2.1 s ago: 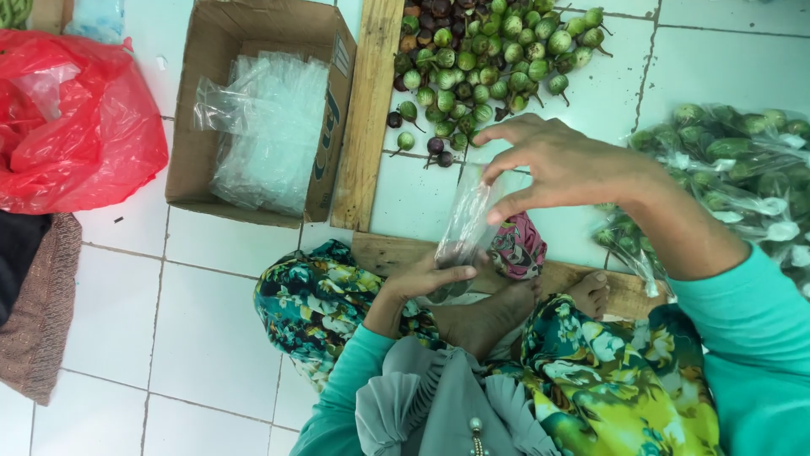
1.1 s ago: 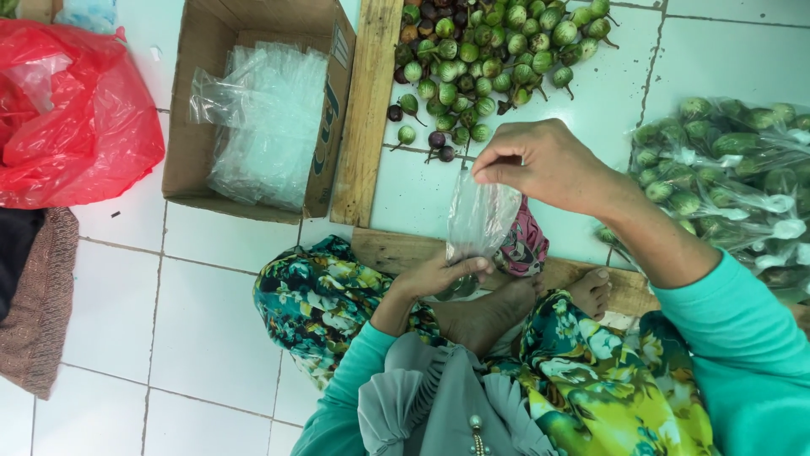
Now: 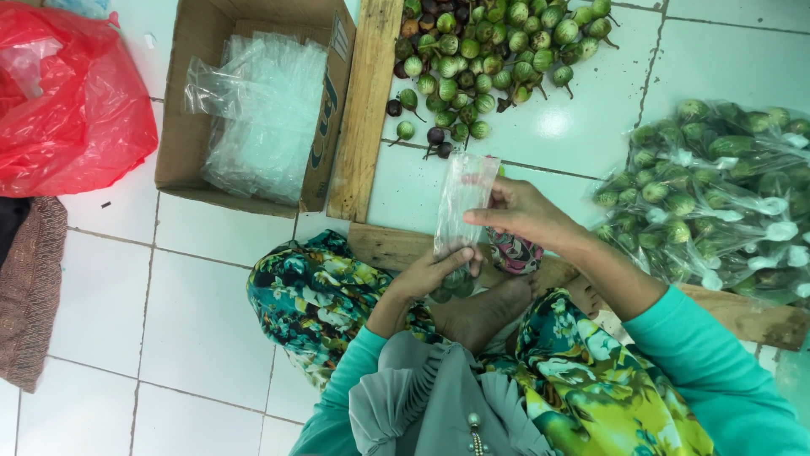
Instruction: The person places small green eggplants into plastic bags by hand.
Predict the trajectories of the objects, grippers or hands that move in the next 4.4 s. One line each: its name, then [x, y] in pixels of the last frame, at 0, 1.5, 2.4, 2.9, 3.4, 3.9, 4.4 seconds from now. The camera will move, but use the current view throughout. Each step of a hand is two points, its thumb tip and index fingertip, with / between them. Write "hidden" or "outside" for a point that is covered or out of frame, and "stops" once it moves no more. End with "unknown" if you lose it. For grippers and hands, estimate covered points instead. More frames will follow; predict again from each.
clear plastic bag of eggplants: [461, 228] [462, 237] [471, 238] [478, 237] [468, 232] [443, 239] [450, 237]
pink patterned cloth: [515, 247] [515, 247] [515, 247] [515, 247] [515, 247] [509, 232] [519, 215]
left hand: [474, 248]/[485, 260] [469, 250]/[471, 280] [436, 230]/[497, 251] [483, 248]/[500, 258] [471, 237]/[480, 243] [448, 236]/[465, 252] [450, 234]/[467, 251]
right hand: [467, 214]/[462, 186] [459, 220]/[461, 223] [467, 202]/[480, 207] [465, 192]/[467, 189] [457, 219]/[460, 218] [493, 218]/[500, 202] [513, 234]/[530, 239]

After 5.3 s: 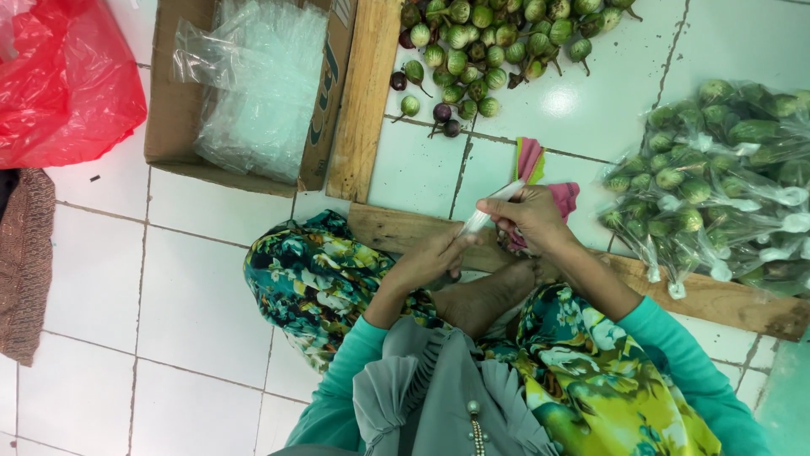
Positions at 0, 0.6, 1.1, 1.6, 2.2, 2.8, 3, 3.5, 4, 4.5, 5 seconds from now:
clear plastic bag of eggplants: [468, 231] [468, 241] [462, 230] [436, 262] [450, 232] [440, 250] [436, 239] [443, 238] [454, 221] stops
left hand: [472, 230]/[473, 250] [465, 232]/[478, 253] [462, 226]/[472, 242] [462, 236]/[462, 254] [452, 225]/[463, 237] [452, 239]/[460, 241] [438, 223]/[449, 231] [444, 219]/[450, 235] [461, 209]/[462, 190] [452, 205]/[458, 199] [458, 216]/[451, 213]
right hand: [480, 206]/[491, 209] [468, 231]/[465, 221] [496, 195]/[498, 192] [464, 237]/[468, 234] [498, 191]/[502, 214] [476, 232]/[489, 257] [491, 201]/[487, 232] [473, 232]/[477, 238] [462, 200]/[463, 203] [458, 212]/[454, 208] [460, 209]/[464, 206]

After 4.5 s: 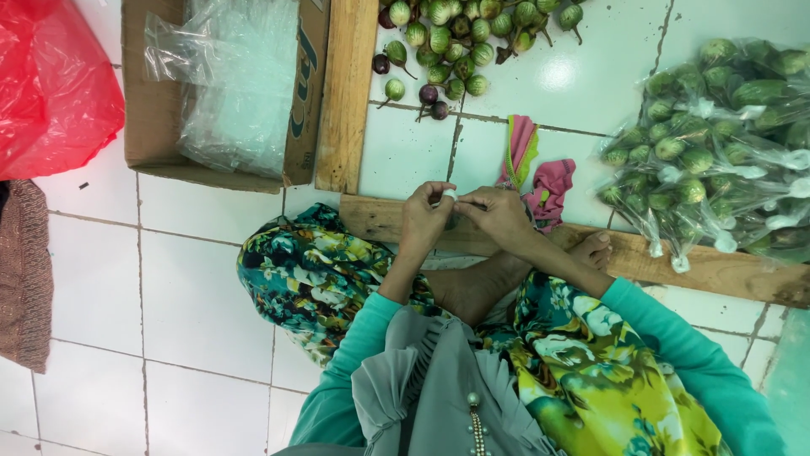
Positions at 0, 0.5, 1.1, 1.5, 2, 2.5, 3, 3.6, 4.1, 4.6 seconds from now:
clear plastic bag of eggplants: [448, 206] [451, 213] [449, 209] [446, 209] [492, 198] [705, 232] [795, 215] hidden hidden hidden
pink patterned cloth: [537, 181] [537, 181] [537, 181] [537, 181] [537, 181] [537, 181] [537, 181] [538, 203] [525, 204] [516, 225]
left hand: [448, 196]/[454, 189] [455, 207]/[448, 204] [446, 203]/[446, 196] [446, 210]/[448, 196] [484, 204]/[491, 178] [690, 251]/[694, 215] [722, 235]/[774, 204] [523, 226]/[528, 211] [494, 235]/[501, 224] [269, 141]/[270, 124]
right hand: [454, 203]/[451, 198] [457, 199]/[461, 196] [452, 199]/[441, 175] [448, 197]/[447, 191] [497, 188]/[491, 176] [747, 222]/[759, 216] outside [527, 248]/[525, 233] [515, 242]/[515, 226] [444, 237]/[437, 220]

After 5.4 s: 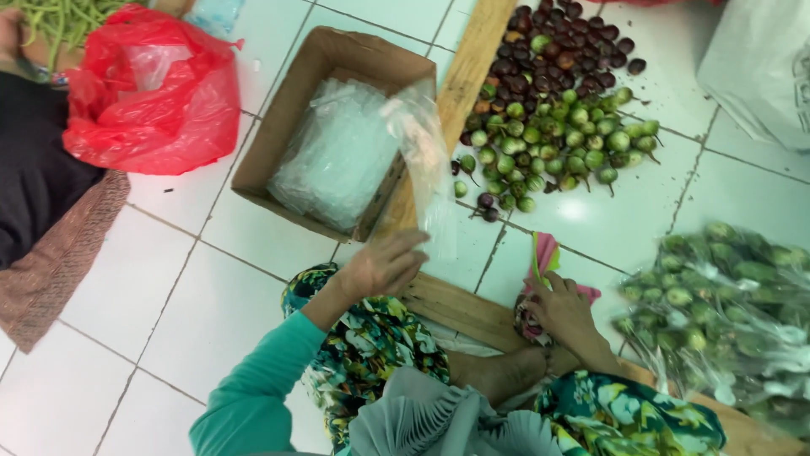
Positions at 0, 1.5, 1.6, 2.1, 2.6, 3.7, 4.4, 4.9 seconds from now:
pink patterned cloth: [547, 291] [619, 287] [601, 275] [576, 292] [579, 293] [562, 283] [591, 288] [591, 288]
clear plastic bag: [424, 165] [497, 255] [497, 255] [497, 255] [497, 255] [497, 255] [497, 255] [463, 249]
small green eggplant: [525, 204] [551, 241] [542, 267] [497, 260] [536, 300] [541, 308] [505, 305] [502, 299]
left hand: [424, 264]/[425, 260] [558, 251]/[562, 218] [570, 289]/[569, 254] [500, 256]/[504, 249] [542, 289]/[540, 287] [550, 289]/[547, 284] [507, 290]/[503, 277] [397, 285]/[411, 266]
right hand: [526, 304]/[529, 283] [648, 285]/[630, 276] [605, 289]/[599, 268] [602, 276]/[591, 271] [593, 275]/[584, 283] [564, 281]/[560, 280] [523, 286]/[517, 279] [524, 289]/[519, 287]

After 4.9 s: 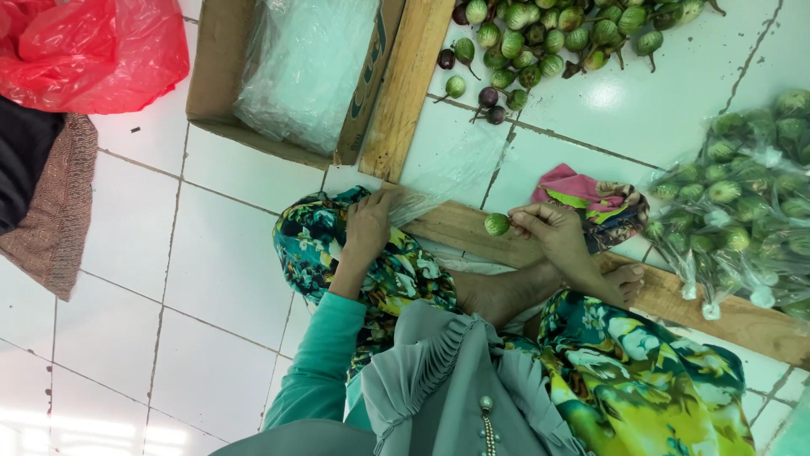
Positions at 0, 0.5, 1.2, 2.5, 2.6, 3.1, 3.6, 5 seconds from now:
pink patterned cloth: [592, 206] [592, 206] [592, 206] [570, 207] [567, 209] [561, 198] [566, 205] [560, 226]
clear plastic bag: [445, 175] [505, 200] [506, 226] [421, 218] stops
small green eggplant: [496, 224] [515, 240] [521, 256] [446, 176] stops
small purple eggplant: [495, 114] [495, 114] [495, 114] [495, 114] [495, 114] hidden hidden [540, 205]
left hand: [382, 218]/[395, 196] [475, 211]/[461, 213] [480, 208]/[463, 214] [537, 197]/[558, 185] [537, 170]/[541, 138] [498, 108]/[510, 91] [551, 207]/[541, 163] [525, 198]/[524, 190]
right hand: [516, 215]/[511, 212] [540, 230]/[536, 221] [540, 250]/[534, 249] [560, 214]/[564, 207] [554, 217]/[559, 210] [550, 202]/[547, 190] [567, 202]/[569, 185] [552, 226]/[565, 197]

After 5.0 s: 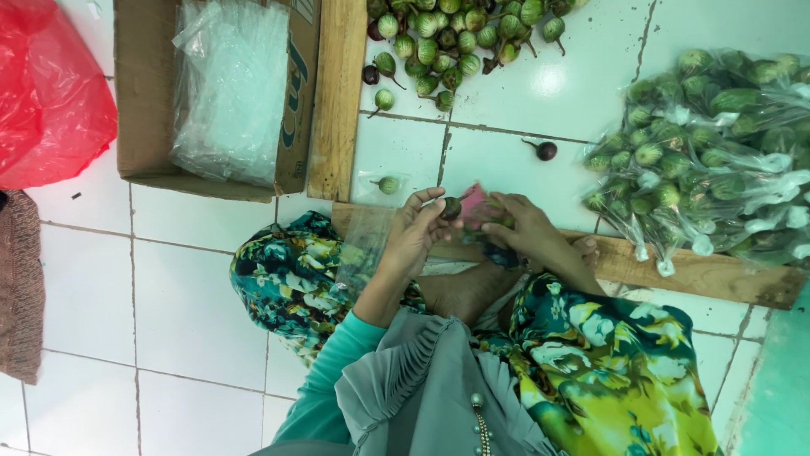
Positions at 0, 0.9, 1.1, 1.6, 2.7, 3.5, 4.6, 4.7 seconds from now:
pink patterned cloth: [487, 222] [485, 246] [485, 246] [485, 246] [485, 246] [485, 246] [488, 184] [506, 167]
clear plastic bag: [368, 228] [369, 238] [381, 234] [386, 236] [390, 215] [368, 167] [358, 123] [358, 123]
small green eggplant: [387, 185] [376, 188] [370, 196] hidden hidden [413, 186] [402, 153] [402, 153]
dark purple eggplant: [545, 151] [545, 151] [545, 151] [545, 151] [545, 151] [630, 32] [464, 146] [472, 149]
small purple eggplant: [449, 208] [395, 274] [368, 296] [378, 244] hidden [407, 167] [393, 138] [393, 138]
left hand: [442, 202]/[444, 194] [342, 260]/[341, 259] [365, 242]/[367, 220] [366, 237]/[376, 224] [358, 213]/[369, 195] [322, 150]/[316, 137] [448, 162]/[453, 169] [455, 163]/[460, 170]
right hand: [479, 223]/[490, 193] [414, 259]/[417, 261] [382, 289]/[380, 284] [380, 240]/[384, 233] [428, 230]/[417, 234] [627, 61]/[612, 33] [502, 196]/[496, 187] [518, 181]/[513, 168]

